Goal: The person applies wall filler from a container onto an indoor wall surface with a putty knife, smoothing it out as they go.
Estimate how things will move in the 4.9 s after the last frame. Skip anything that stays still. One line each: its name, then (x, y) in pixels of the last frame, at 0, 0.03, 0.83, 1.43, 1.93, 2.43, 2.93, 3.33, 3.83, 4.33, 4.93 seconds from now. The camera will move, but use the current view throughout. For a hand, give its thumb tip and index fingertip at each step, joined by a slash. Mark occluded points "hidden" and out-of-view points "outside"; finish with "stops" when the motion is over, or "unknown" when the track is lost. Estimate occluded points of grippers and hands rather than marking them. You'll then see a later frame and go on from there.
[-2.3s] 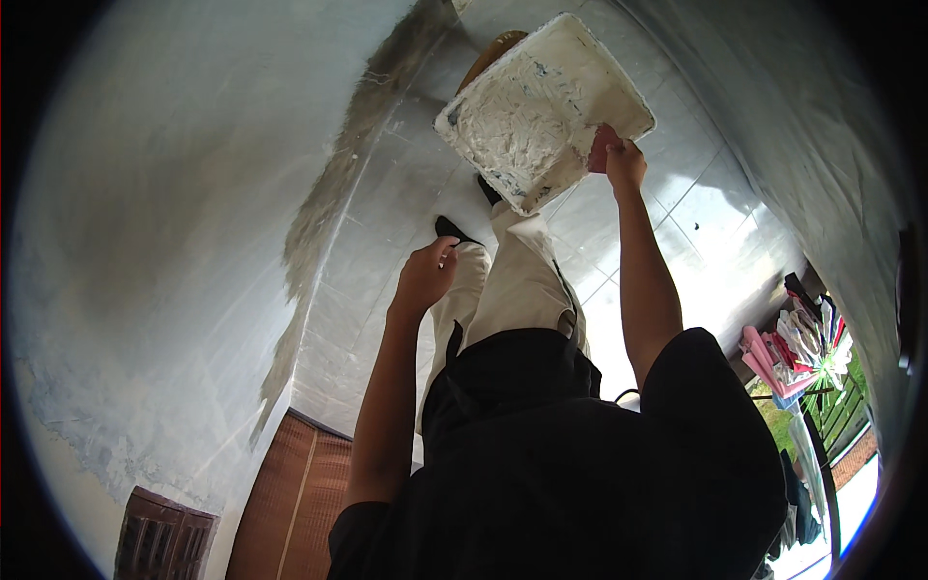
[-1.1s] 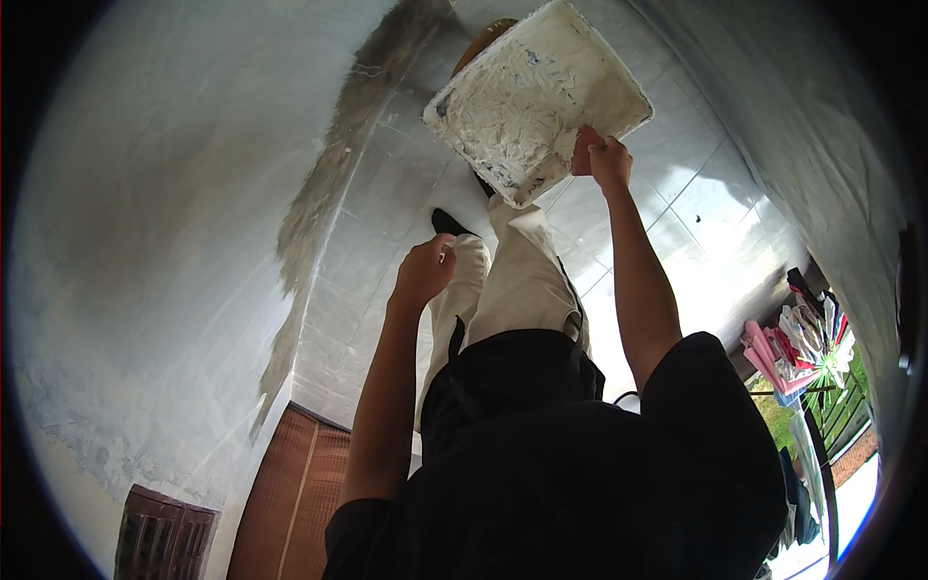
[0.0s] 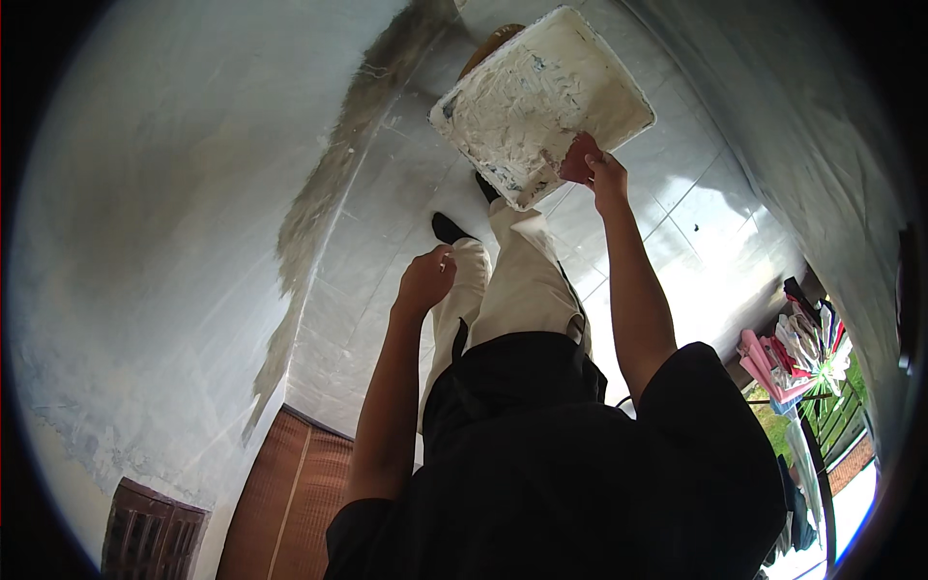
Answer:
red plastic putty knife: (574, 157) (574, 155) (582, 141) (536, 106) (282, 74) (37, 239) hidden hidden hidden hidden (43, 198)
left hand: (448, 261)/(450, 248) (448, 261)/(450, 248) (452, 264)/(451, 254) (447, 257)/(445, 244) (366, 227)/(359, 204) (203, 263)/(179, 239) (147, 289)/(128, 271) (165, 290)/(153, 271) (179, 296)/(173, 274) (175, 290)/(170, 269) (194, 283)/(191, 261)
right hand: (587, 154)/(584, 154) (588, 153)/(586, 153) (588, 134)/(595, 133) (558, 100)/(551, 93) (326, 57)/(317, 45) (45, 230)/(45, 209) (42, 307)/(36, 323) (42, 298)/(44, 317) (51, 288)/(54, 304) (33, 333)/(34, 334) (47, 175)/(55, 168)

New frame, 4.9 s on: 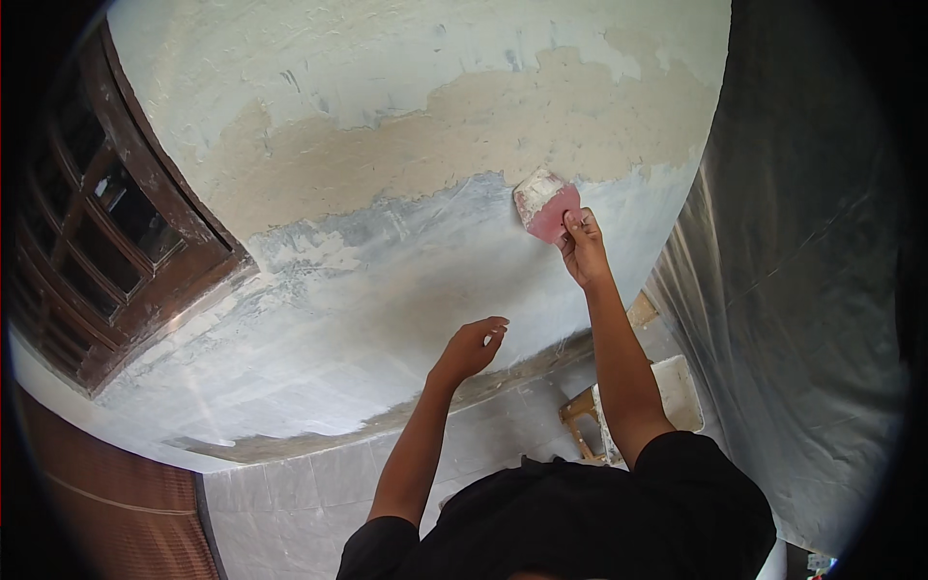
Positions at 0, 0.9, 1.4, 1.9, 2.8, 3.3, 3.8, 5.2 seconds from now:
red plastic putty knife: (547, 206) (566, 162) (568, 125) (574, 129) (572, 118) (579, 120) (558, 126) (557, 202)
left hand: (502, 331)/(505, 323) (513, 319)/(517, 311) (505, 282)/(509, 273) (493, 246)/(493, 237) (478, 231)/(486, 230) stops
right hand: (570, 214)/(574, 220) (580, 159)/(574, 153) (577, 115)/(567, 108) (584, 117)/(576, 111) (581, 113)/(570, 105) (587, 114)/(576, 105) (567, 117)/(555, 111) (582, 208)/(582, 200)

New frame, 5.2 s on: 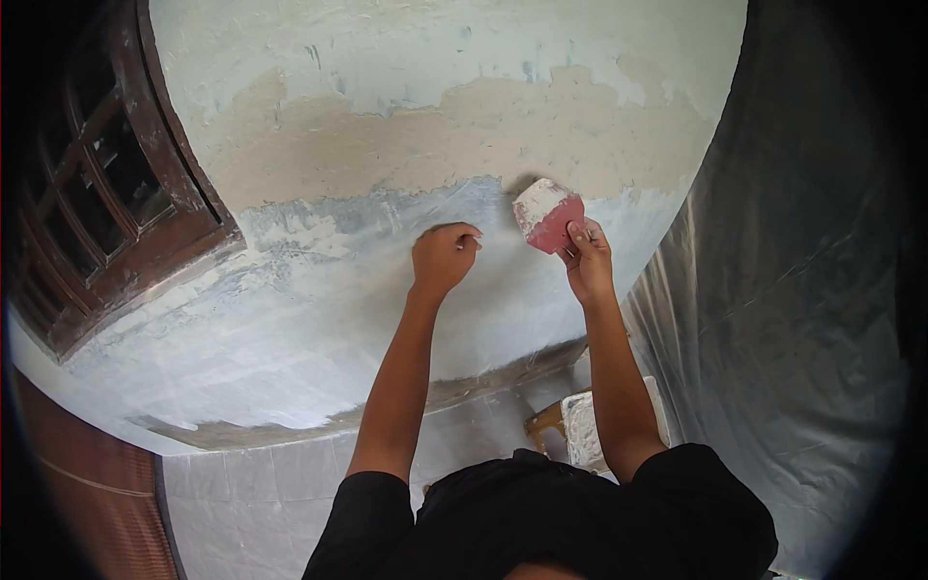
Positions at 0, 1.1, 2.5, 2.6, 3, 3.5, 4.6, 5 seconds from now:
red plastic putty knife: (548, 215) (538, 228) (609, 234) (628, 233) (622, 203) (609, 202) (616, 387) (612, 443)
left hand: (467, 237)/(476, 238) (459, 241)/(470, 238) (458, 242)/(469, 244) (455, 241)/(467, 243) (453, 241)/(465, 243) (452, 243)/(464, 245) (548, 378)/(553, 379) (553, 428)/(553, 426)
right hand: (572, 223)/(572, 216) (558, 234)/(557, 228) (621, 246)/(620, 252) (632, 240)/(633, 249) (604, 221)/(609, 221) (583, 218)/(590, 216) (626, 392)/(623, 395) (620, 444)/(622, 444)

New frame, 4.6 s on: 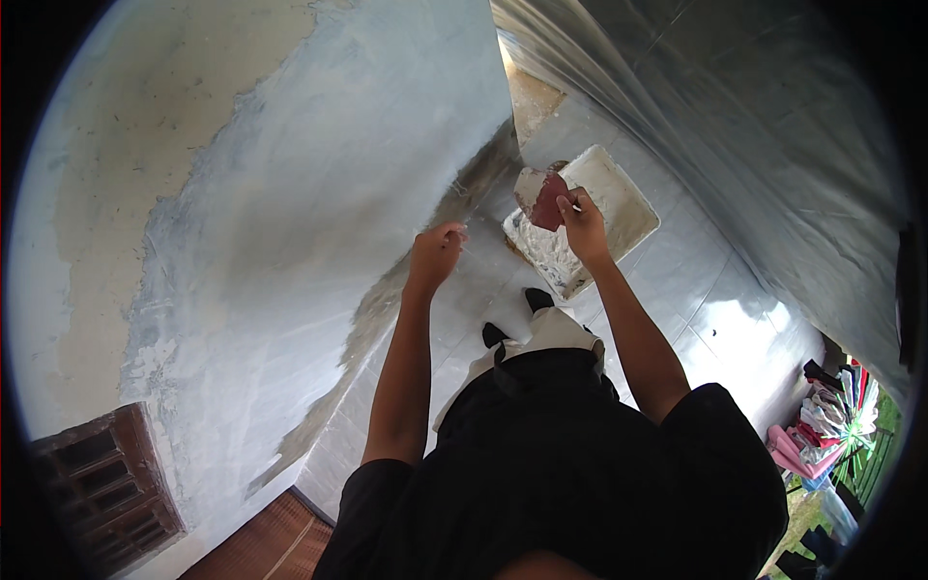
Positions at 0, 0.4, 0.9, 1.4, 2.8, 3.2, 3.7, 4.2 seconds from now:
red plastic putty knife: (542, 197) (589, 246) (590, 247) (618, 259) (598, 248) (596, 249) (597, 250) (592, 243)
left hand: (452, 235)/(461, 229) (503, 272)/(505, 266) (518, 302)/(519, 295) (516, 308)/(516, 303) (510, 328)/(509, 323) (510, 332)/(509, 327) stops
right hand: (558, 199)/(559, 202) (598, 246)/(602, 242) (598, 246)/(603, 247) (623, 252)/(625, 254) (601, 244)/(604, 245) (600, 244)/(603, 244) (601, 242)/(605, 238) (602, 236)/(600, 237)

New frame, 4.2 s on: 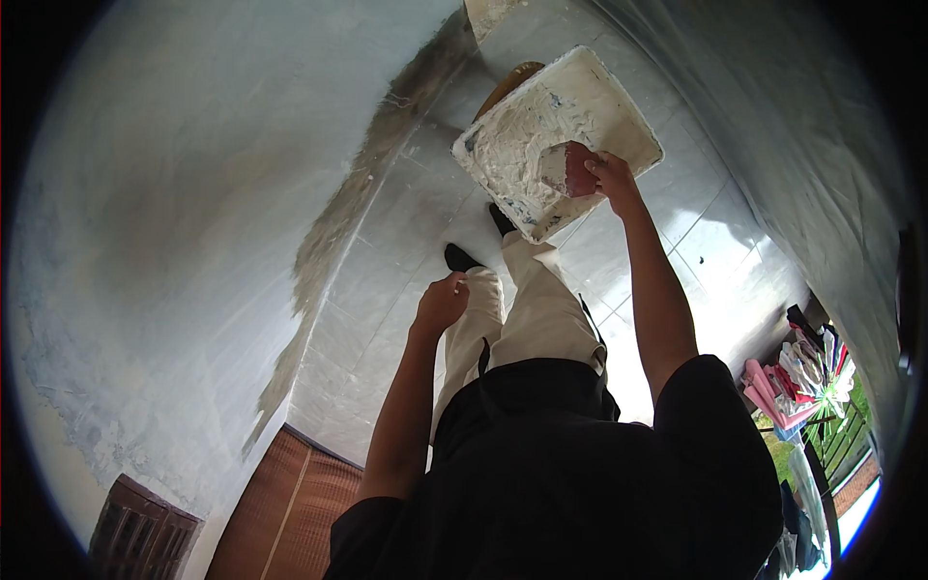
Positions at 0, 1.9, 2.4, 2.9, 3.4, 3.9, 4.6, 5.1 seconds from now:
red plastic putty knife: (571, 168) (100, 116) (46, 339) (57, 342) (48, 322) (60, 326) (62, 358) (29, 253)
left hand: (464, 287)/(463, 278) (224, 239)/(215, 213) (127, 360)/(98, 359) (129, 348)/(88, 349) (143, 305)/(95, 310) (148, 307)/(95, 314) (150, 302)/(95, 310) unknown
right hand: (586, 162)/(583, 160) (134, 84)/(123, 64) (69, 336)/(71, 342) (92, 343)/(96, 362) (86, 329)/(84, 342) (98, 335)/(101, 349) (86, 356)/(92, 373) unknown

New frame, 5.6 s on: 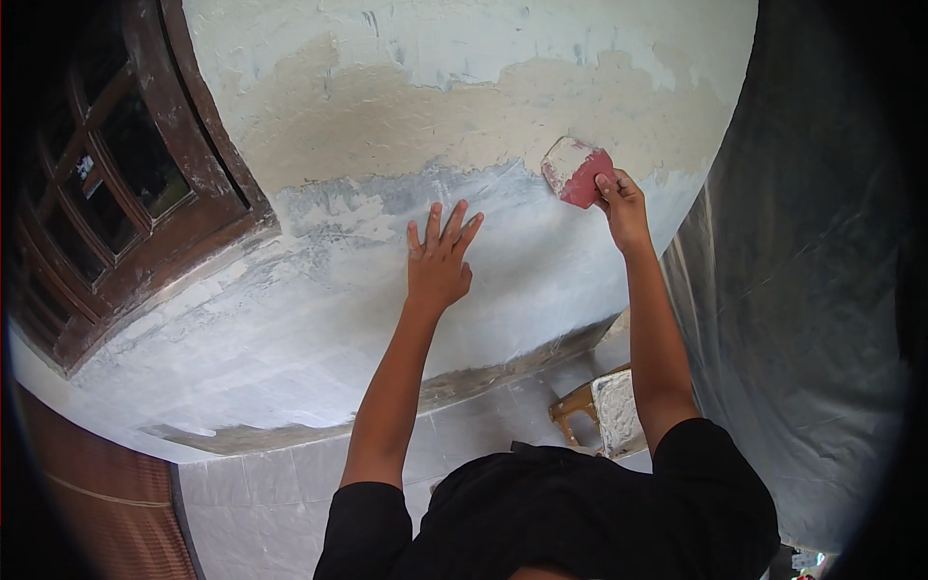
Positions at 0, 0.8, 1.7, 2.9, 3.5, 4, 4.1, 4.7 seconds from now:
red plastic putty knife: (577, 171) (578, 163) (552, 185) (576, 181) (560, 159) (553, 151) (549, 146) (553, 132)
right hand: (601, 177)/(594, 169) (603, 170)/(596, 163) (537, 214)/(544, 216) (572, 194)/(577, 195) (572, 154)/(562, 151) (564, 138)/(552, 136) (565, 135)/(552, 133) (568, 124)/(552, 119)

